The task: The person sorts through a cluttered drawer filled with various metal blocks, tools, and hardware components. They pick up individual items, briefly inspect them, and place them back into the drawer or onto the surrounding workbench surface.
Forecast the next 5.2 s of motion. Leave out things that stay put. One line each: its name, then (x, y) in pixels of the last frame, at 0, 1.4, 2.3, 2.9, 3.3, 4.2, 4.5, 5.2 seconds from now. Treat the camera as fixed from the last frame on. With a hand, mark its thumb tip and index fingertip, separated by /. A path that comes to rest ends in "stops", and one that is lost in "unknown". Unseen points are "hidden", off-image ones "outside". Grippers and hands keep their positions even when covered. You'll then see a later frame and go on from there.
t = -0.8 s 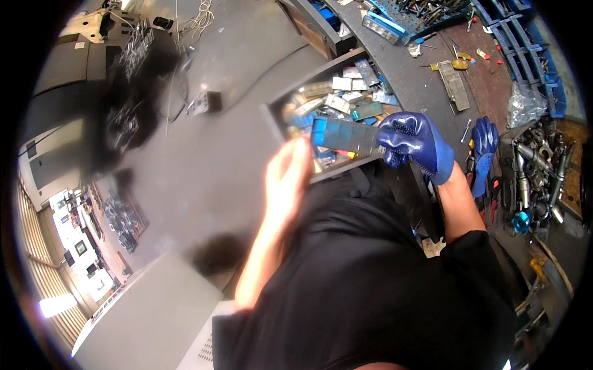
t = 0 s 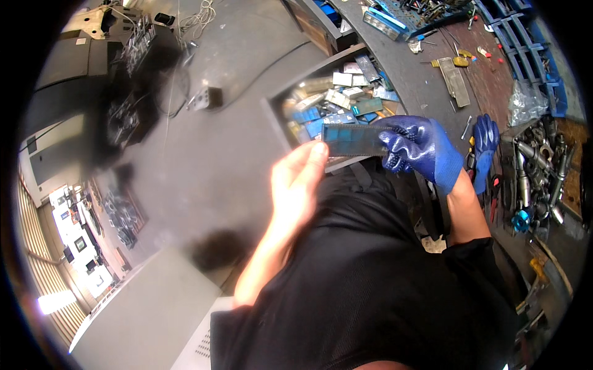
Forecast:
blue insert case with dark smoky lid: (356, 140) (328, 118) (328, 118) (328, 118) (328, 118) (328, 118) (328, 118) hidden
bright blue insert case with white label: (388, 19) (396, 40) (372, 95) (345, 129) (337, 130) stops
insert case with white compartments: (380, 27) (380, 27) (380, 27) (380, 27) (380, 27) (354, 53) (342, 55) (301, 73)
left hand: (319, 145)/(329, 148) (299, 155)/(308, 155) (328, 153)/(332, 148) (325, 144)/(334, 144) (301, 163)/(307, 158) (307, 161)/(315, 158) (303, 163)/(313, 161) (303, 165)/(313, 163)
right hand: (385, 136)/(378, 132) (407, 53)/(411, 47) (402, 111)/(396, 88) (375, 139)/(369, 116) (368, 79)/(378, 61) (371, 83)/(384, 45) (366, 86)/(379, 45) (350, 106)/(353, 54)

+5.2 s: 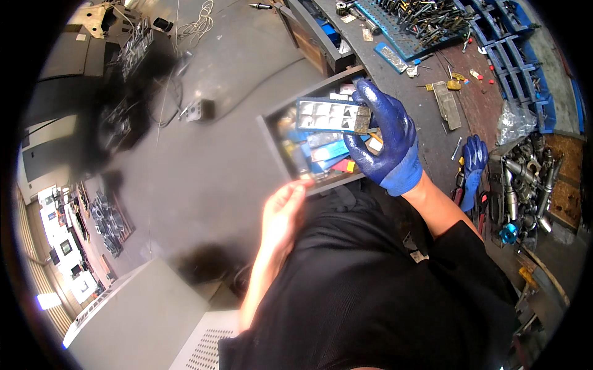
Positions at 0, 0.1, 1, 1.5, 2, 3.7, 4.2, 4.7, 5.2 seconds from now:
worn blue insert case: (390, 57) (390, 57) (379, 81) (385, 96) (394, 116) hidden hidden hidden hidden
translucent gray insert case: (448, 107) (448, 107) (448, 107) (448, 107) (448, 107) (388, 131) (342, 139) stops
clear plastic case with white end: hidden hidden hidden hidden hidden (452, 102) (452, 102) (450, 103) (376, 133)
right hand: (352, 133)/(361, 83) (347, 136)/(356, 86) (380, 91)/(386, 84) (395, 105)/(391, 99) (402, 136)/(400, 112) (411, 155)/(430, 102) (355, 156)/(361, 123) (445, 121)/(458, 108) (370, 146)/(377, 123)

